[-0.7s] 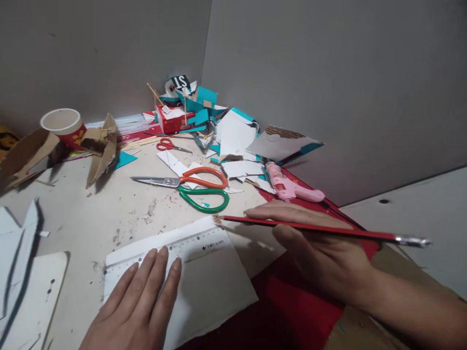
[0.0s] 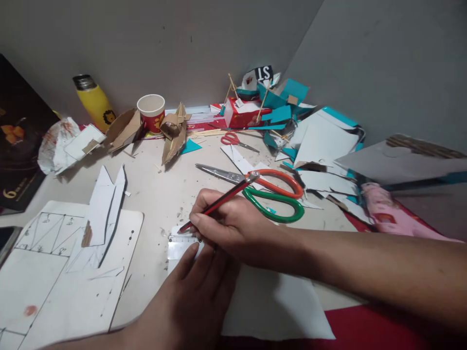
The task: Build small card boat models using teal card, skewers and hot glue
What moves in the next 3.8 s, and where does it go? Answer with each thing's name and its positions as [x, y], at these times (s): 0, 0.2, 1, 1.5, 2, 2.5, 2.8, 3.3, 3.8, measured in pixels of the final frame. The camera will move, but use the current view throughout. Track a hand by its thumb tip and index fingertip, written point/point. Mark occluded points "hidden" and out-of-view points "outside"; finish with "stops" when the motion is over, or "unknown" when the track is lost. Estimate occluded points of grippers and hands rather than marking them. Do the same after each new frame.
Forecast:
red and black pencil: [219, 202] [213, 203] [206, 203] [206, 202] [209, 197] [218, 196] [229, 195] [254, 197] [297, 201]
left hand: [226, 312]/[238, 259] [229, 311]/[238, 259] [234, 318]/[237, 259] [244, 349]/[238, 259] outside/[238, 257] [242, 345]/[239, 255] [234, 337]/[241, 256] [237, 337]/[239, 258] [238, 345]/[238, 260]
right hand: [196, 219]/[199, 228] [190, 220]/[196, 229] [186, 220]/[192, 228] [189, 221]/[194, 228] [196, 221]/[203, 226] [209, 219]/[219, 226] [220, 218]/[233, 226] [240, 218]/[254, 228] [268, 218]/[285, 233]

